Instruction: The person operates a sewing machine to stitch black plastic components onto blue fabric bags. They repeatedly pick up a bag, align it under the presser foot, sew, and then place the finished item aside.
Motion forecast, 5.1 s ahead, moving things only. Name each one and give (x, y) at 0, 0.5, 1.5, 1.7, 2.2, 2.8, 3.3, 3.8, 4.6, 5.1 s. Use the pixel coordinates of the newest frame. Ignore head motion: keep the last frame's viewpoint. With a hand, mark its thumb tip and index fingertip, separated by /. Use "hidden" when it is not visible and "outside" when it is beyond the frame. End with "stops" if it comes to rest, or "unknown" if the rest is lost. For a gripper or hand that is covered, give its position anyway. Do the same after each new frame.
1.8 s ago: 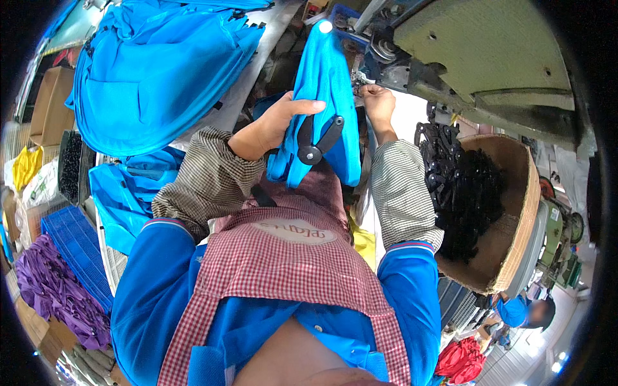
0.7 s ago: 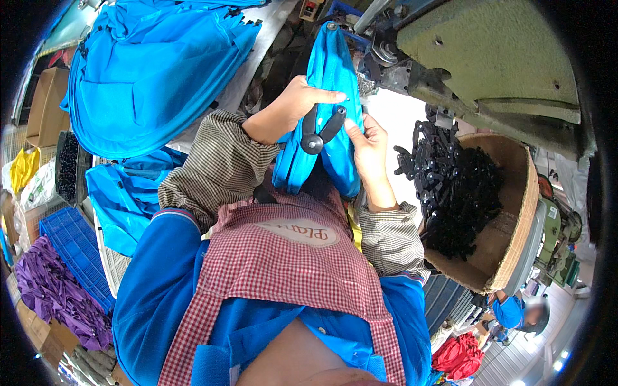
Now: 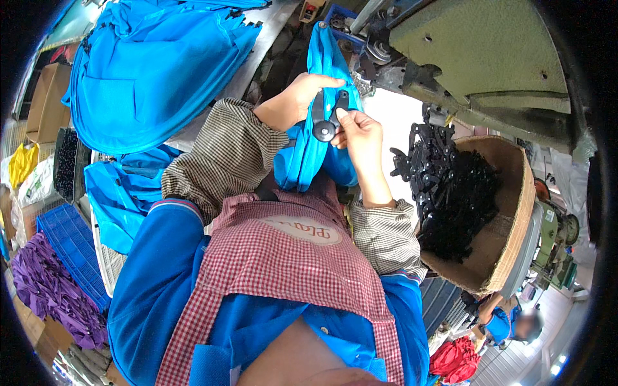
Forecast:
blue fabric canopy bag: (319, 111) (323, 117) (102, 266) (111, 273) (133, 197) stops
blue fabric canopy bag: (150, 82) (150, 82) (150, 82) (150, 82) (148, 84) (151, 230) (338, 162) (347, 145) (341, 126) (338, 134)
black plastic hinge: (325, 124) (336, 121) (112, 316) (162, 260) hidden hidden hidden hidden hidden hidden
black plastic hinge: hidden hidden hidden hidden hidden hidden hidden hidden (399, 171) (368, 131)
left hand: (341, 82)/(345, 87) (327, 104)/(328, 92) (76, 303)/(59, 282) (152, 248)/(135, 245) (207, 93)/(207, 90) (63, 313)/(58, 304) (335, 151)/(332, 148) (353, 115)/(351, 118) (332, 105)/(334, 103) (334, 108)/(338, 108)
right hand: (340, 110)/(337, 127) (350, 106)/(349, 122) (365, 81)/(365, 81) (364, 81)/(363, 80) (378, 85)/(378, 85) (353, 84)/(358, 78) (353, 137)/(355, 124) (363, 93)/(367, 82) (400, 161)/(405, 151) (389, 122)/(389, 132)

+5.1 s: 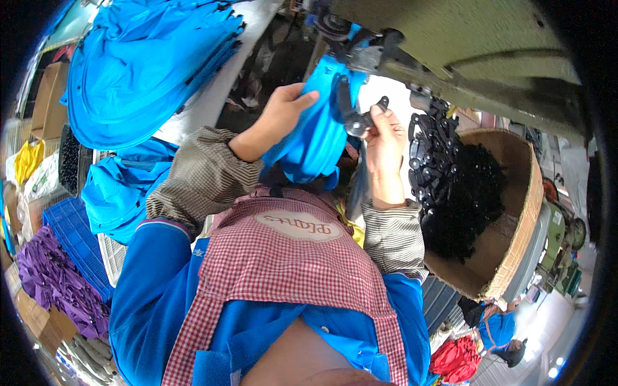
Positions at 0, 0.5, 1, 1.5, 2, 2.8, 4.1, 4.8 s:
blue fabric canopy bag: (319, 121) (316, 128) (322, 129) (292, 137) (296, 121) (316, 115) (297, 105) (245, 160)
black plastic hinge: (355, 118) (325, 110) (314, 108) (288, 130) (264, 153) (299, 107) (298, 135) (252, 174)
left hand: (317, 94)/(323, 94) (323, 91)/(330, 96) (325, 89)/(333, 95) (296, 168)/(303, 142) (297, 110)/(298, 100) (332, 70)/(334, 67) (302, 140)/(305, 119) (252, 174)/(262, 156)
right hand: (378, 107)/(378, 117) (352, 105)/(349, 119) (346, 80)/(347, 78) (345, 60)/(340, 61) (319, 122)/(309, 113) (355, 75)/(350, 73) (356, 78)/(355, 79) (334, 57)/(334, 62)

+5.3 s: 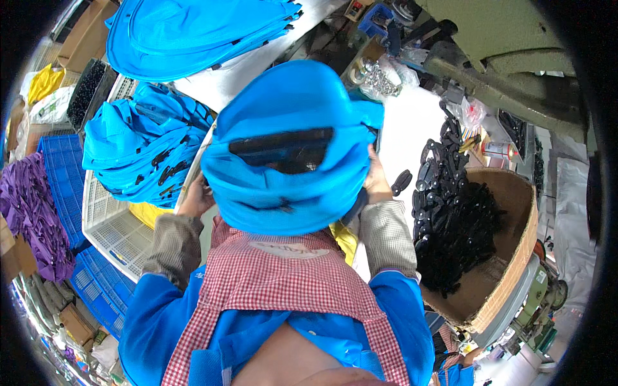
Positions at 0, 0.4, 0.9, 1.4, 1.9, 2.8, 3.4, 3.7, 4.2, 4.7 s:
blue fabric canopy bag: (288, 150) (318, 145) (346, 148) (348, 103) (350, 96) (343, 108) (348, 105) (350, 107) (348, 110) (339, 99)
black plastic hinge: (401, 182) (401, 182) (401, 182) (401, 182) (401, 182) (401, 182) (401, 182) (404, 184) (414, 135) (387, 94)
left hand: (201, 164)/(214, 162) (316, 147)/(317, 125) (359, 141)/(361, 127) (375, 81)/(378, 79) (369, 75)/(370, 71) (373, 81)/(365, 83) (358, 82)/(357, 80) (360, 78)/(359, 77) (368, 83)/(367, 85) (366, 81)/(367, 86)
right hand: (369, 142)/(349, 145) (327, 162)/(322, 159) (371, 127)/(371, 120) (392, 72)/(391, 64) (380, 74)/(385, 66) (378, 66)/(381, 61) (410, 138)/(407, 137) (398, 182)/(414, 189) (418, 128)/(412, 123) (393, 88)/(391, 87)

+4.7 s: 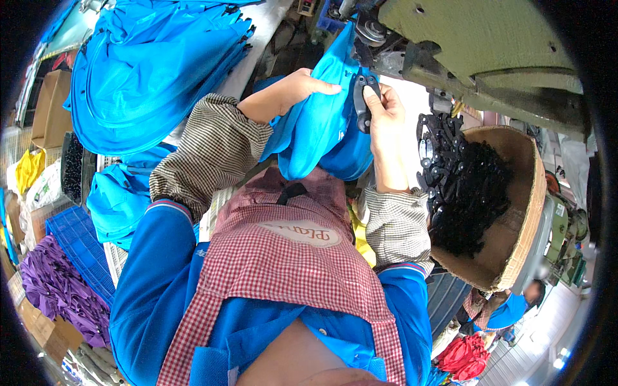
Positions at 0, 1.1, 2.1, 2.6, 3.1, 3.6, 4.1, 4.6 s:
blue fabric canopy bag: (319, 116) (322, 99) (325, 101) (320, 110) (333, 119) (228, 140) (114, 233) (126, 203)
black plastic hinge: (365, 104) (307, 132) (321, 104) (332, 106) (324, 102) (129, 154) hidden hidden
left hand: (340, 90)/(341, 91) (313, 99)/(326, 93) (344, 72)/(347, 72) (338, 65)/(343, 71) (332, 83)/(336, 81) (148, 131)/(153, 111) (154, 237)/(138, 226) (153, 75)/(154, 70)
right hand: (368, 89)/(366, 87) (358, 76)/(357, 76) (351, 87)/(344, 90) (355, 95)/(351, 107) (369, 83)/(372, 90) (376, 81)/(373, 75) (367, 74)/(367, 73) (371, 70)/(368, 70)

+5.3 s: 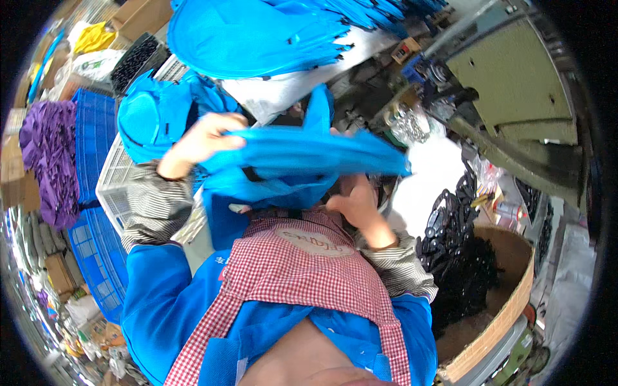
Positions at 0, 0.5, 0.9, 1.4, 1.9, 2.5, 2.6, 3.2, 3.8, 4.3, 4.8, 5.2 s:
blue fabric canopy bag: (295, 159) (375, 171) (379, 169) (368, 152) (378, 146) (375, 154) (375, 153) (369, 158) (370, 161) (342, 152) (366, 141) (376, 144)
black plastic hinge: hidden hidden hidden hidden (424, 203) (408, 157) (403, 153) (393, 140) (380, 133) (353, 143) (325, 154) (345, 137)
left hand: (235, 139)/(238, 136) (379, 159)/(376, 159) (392, 151)/(388, 151) (388, 120)/(385, 124) (386, 119)/(385, 126) (391, 123)/(395, 130) (391, 124)/(396, 131) (389, 119)/(395, 128) (393, 121)/(395, 129) (339, 180)/(347, 163) (369, 128)/(366, 122) (393, 125)/(397, 122)
right hand: (333, 185)/(355, 136) (404, 151)/(405, 143) (408, 142)/(415, 136) (408, 127)/(410, 123) (415, 203)/(434, 204) (421, 144)/(417, 143) (417, 134)/(412, 135) (406, 122)/(415, 121) (409, 136)/(411, 130) (417, 116)/(413, 116) (371, 152)/(369, 143) (409, 134)/(403, 128)

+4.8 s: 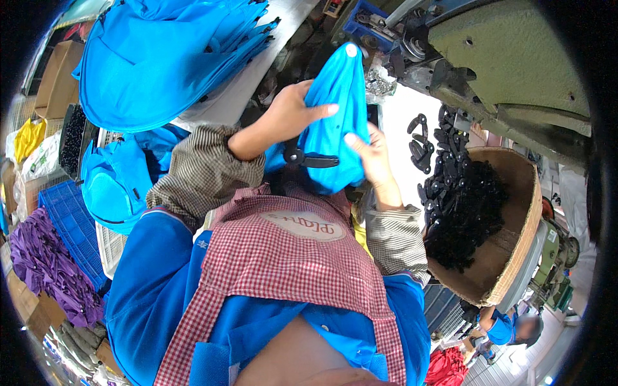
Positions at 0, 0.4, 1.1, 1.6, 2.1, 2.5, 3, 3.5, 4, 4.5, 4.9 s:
blue fabric canopy bag: (336, 121) (349, 120) (354, 105) (352, 107) (351, 104) (356, 107) (353, 120) (317, 127) (292, 189) (322, 179) (349, 168)
black plastic hinge: (301, 157) (315, 132) (334, 110) (334, 111) (341, 115) (361, 114) (351, 104) (312, 159) hidden hidden hidden
left hand: (336, 114)/(330, 104) (361, 100)/(363, 92) (371, 78)/(372, 76) (370, 77)/(372, 72) (367, 76)/(368, 75) (364, 107)/(367, 108) (360, 103)/(360, 104) (312, 159)/(318, 141) (204, 202)/(222, 191) (324, 171)/(318, 149) (358, 162)/(354, 148)
right hand: (348, 136)/(341, 125) (382, 103)/(372, 96) (370, 92)/(369, 86) (370, 87)/(372, 76) (373, 128)/(369, 130) (380, 97)/(375, 111) (377, 90)/(376, 88) (385, 76)/(379, 77) (361, 150)/(343, 152) (335, 189)/(328, 181) (371, 150)/(370, 137)

